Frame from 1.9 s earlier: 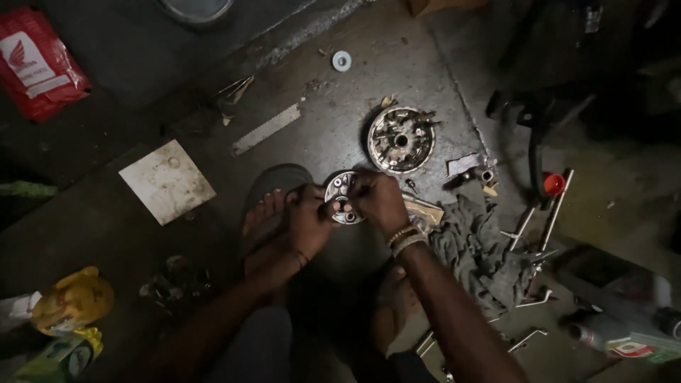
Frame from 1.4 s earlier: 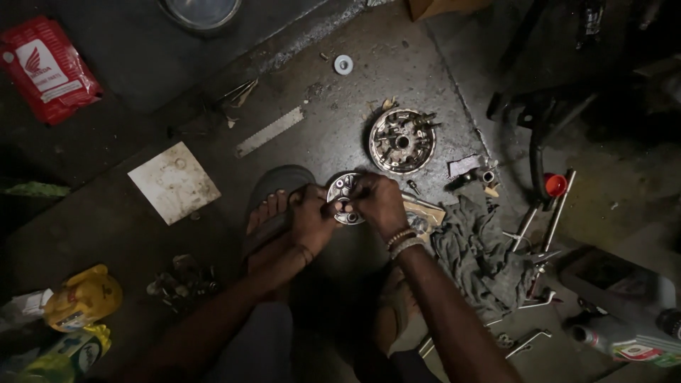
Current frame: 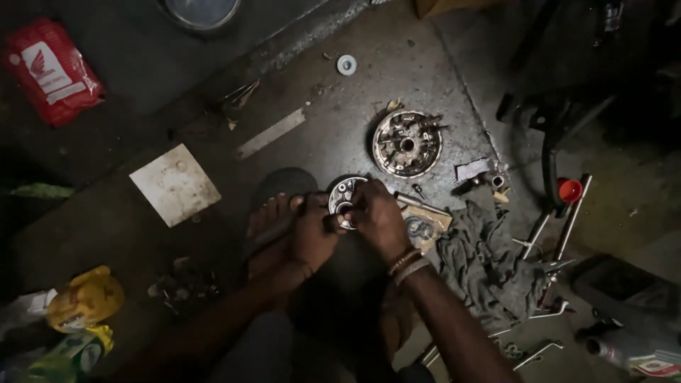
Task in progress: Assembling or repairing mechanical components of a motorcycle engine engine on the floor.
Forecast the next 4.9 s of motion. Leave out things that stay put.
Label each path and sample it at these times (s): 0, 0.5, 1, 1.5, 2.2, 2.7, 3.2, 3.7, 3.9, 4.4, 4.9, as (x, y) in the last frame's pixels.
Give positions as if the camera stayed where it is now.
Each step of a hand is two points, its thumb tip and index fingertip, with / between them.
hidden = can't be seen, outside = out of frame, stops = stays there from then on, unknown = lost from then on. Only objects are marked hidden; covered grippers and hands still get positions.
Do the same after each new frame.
round silver metal cover plate: (352, 202) (347, 206) (344, 204) (341, 202) (395, 254) (428, 303) (427, 317) (401, 358) (395, 364) outside (409, 297)
left hand: (341, 219)/(329, 197) (342, 212)/(325, 199) (339, 216)/(328, 201) (331, 204)/(320, 199) (356, 247)/(359, 218) (381, 300)/(382, 261) (376, 290)/(380, 263) (357, 352)/(370, 330) (336, 347)/(359, 333) (361, 382)/(371, 358) (381, 295)/(370, 232)
right hand: (350, 213)/(358, 198) (346, 215)/(351, 196) (349, 209)/(352, 203) (342, 210)/(347, 203) (419, 249)/(423, 229) (426, 276)/(426, 267) (427, 284)/(429, 269) (432, 372)/(423, 326) (443, 360)/(435, 330) (403, 342)/(423, 315) (411, 304)/(398, 274)

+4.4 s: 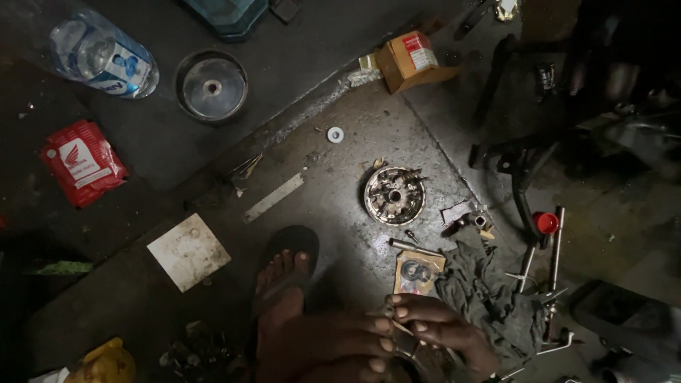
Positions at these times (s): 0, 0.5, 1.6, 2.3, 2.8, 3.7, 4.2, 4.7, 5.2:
round silver metal cover plate: (410, 353) (394, 295) (359, 278) (368, 274) stops
grey cloth rag: (495, 298) (495, 298) (495, 298) (488, 318) (433, 361) (444, 334) stops
small flattened white sealant tube: (455, 212) (455, 212) (455, 212) (455, 212) (475, 229) (373, 344) (361, 314) stops
left hand: (365, 371)/(372, 355) (375, 309)/(359, 257) (332, 282)/(330, 269) (439, 322)/(443, 312) outside (381, 343)/(373, 360) (358, 323)/(354, 326) (352, 326)/(355, 309) (355, 329)/(355, 318)
right hand: (402, 357)/(415, 328) (404, 321)/(389, 299) (389, 306)/(392, 293) (461, 339)/(466, 346) (495, 231)/(497, 227) (394, 333)/(390, 333) (386, 317)/(383, 296) (373, 342)/(366, 309) (376, 336)/(366, 311)

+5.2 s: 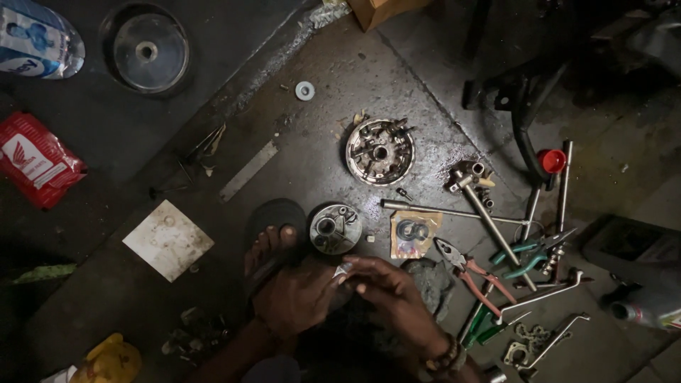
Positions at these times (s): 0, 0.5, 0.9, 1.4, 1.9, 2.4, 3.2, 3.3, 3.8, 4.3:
round silver metal cover plate: (335, 229) (339, 229) (348, 239) (374, 262) (351, 266) (351, 274) (347, 260) (347, 258) (343, 250) (342, 243)
small flattened white sealant tube: (342, 271) (320, 217) (327, 236) (333, 200) stops
left hand: (336, 282)/(337, 270) (331, 232)/(311, 208) (346, 248)/(330, 224) (343, 226)/(341, 212) (340, 230)/(349, 229) (342, 234)/(363, 249) (333, 220)/(360, 236) (332, 219)/(356, 232) (328, 213)/(352, 222) (323, 209)/(347, 213)
right hand: (358, 288)/(347, 263) (375, 241)/(370, 222) (369, 244)/(379, 208) (390, 260)/(405, 219) (405, 286)/(407, 244) (408, 303)/(391, 254) (403, 299)/(386, 254) (405, 299)/(386, 255) (403, 298)/(383, 259) (404, 301)/(379, 261)

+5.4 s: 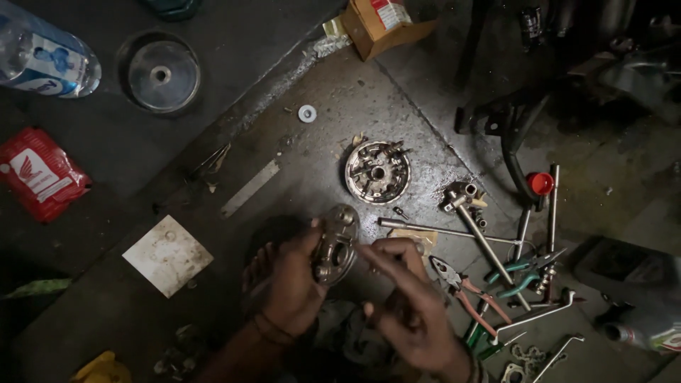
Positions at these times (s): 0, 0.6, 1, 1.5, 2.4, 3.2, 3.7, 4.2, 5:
round silver metal cover plate: (336, 245) (341, 247) (344, 250) (349, 262) (349, 256) (354, 262) (348, 253) (365, 259) (331, 254)
left hand: (313, 223)/(337, 221) (324, 234)/(343, 231) (348, 280)/(348, 249) (337, 255)/(348, 245) (346, 268)/(355, 236) (344, 249)/(362, 238) (336, 237)/(358, 233) (360, 297)/(358, 246) (328, 268)/(319, 250)
right hand: (371, 310)/(364, 249) (359, 292)/(354, 242) (383, 283)/(394, 221) (373, 297)/(373, 222) (364, 313)/(347, 275) (392, 304)/(382, 243) (362, 288)/(363, 248) (386, 264)/(413, 199) (356, 294)/(363, 232)

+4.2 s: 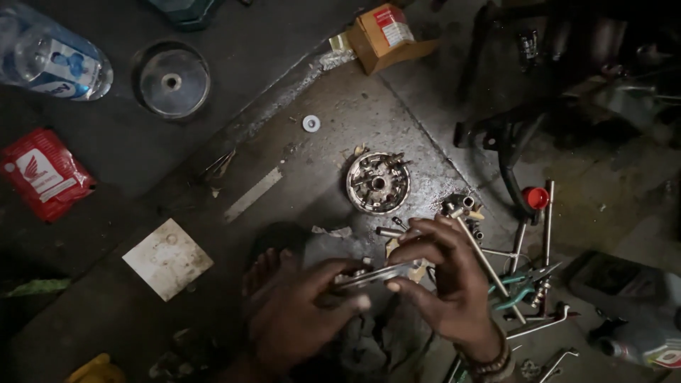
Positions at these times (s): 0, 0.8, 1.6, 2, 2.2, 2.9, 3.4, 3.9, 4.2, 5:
round silver metal cover plate: (372, 277) (340, 270) (342, 263) (343, 261) (346, 260) (341, 257) (336, 267) (336, 260) (337, 258) (341, 262)
left hand: (367, 314)/(364, 265) (335, 284)/(328, 267) (331, 282)/(328, 258) (329, 283)/(327, 261) (325, 283)/(327, 261) (332, 273)/(334, 253) (332, 270)/(330, 258) (330, 269)/(329, 252) (329, 273)/(333, 252) (336, 279)/(340, 252)
right hand: (393, 282)/(419, 219) (361, 312)/(372, 249) (370, 323)/(369, 239) (373, 325)/(368, 260) (394, 321)/(380, 232) (374, 314)/(373, 246) (355, 306)/(364, 243) (361, 294)/(370, 234) (359, 306)/(364, 237) (392, 280)/(423, 209)

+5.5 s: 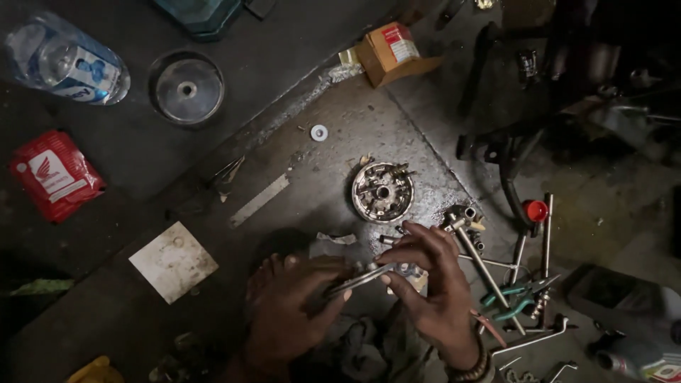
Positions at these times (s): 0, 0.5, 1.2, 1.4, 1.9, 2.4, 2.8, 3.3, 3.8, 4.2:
round silver metal cover plate: (356, 280) (349, 267) (348, 262) (346, 263) (353, 260) (353, 260) (354, 258) (349, 254) (284, 233) (297, 240)
small flattened white sealant tube: (336, 238) (336, 238) (336, 238) (336, 238) (336, 238) (336, 238) (336, 238) (336, 238) (343, 229) (367, 259)
left hand: (347, 293)/(346, 273) (339, 280)/(336, 266) (335, 277)/(333, 260) (336, 277)/(335, 257) (335, 277)/(334, 257) (337, 278)/(337, 257) (335, 276)/(335, 258) (334, 277)/(333, 254) (301, 249)/(286, 252) (292, 246)/(289, 250)
right hand: (381, 278)/(410, 222) (376, 295)/(378, 243) (384, 299)/(384, 241) (383, 308)/(376, 243) (387, 303)/(392, 237) (389, 301)/(384, 245) (401, 285)/(390, 246) (384, 301)/(366, 262) (356, 252)/(354, 219) (368, 269)/(370, 233)

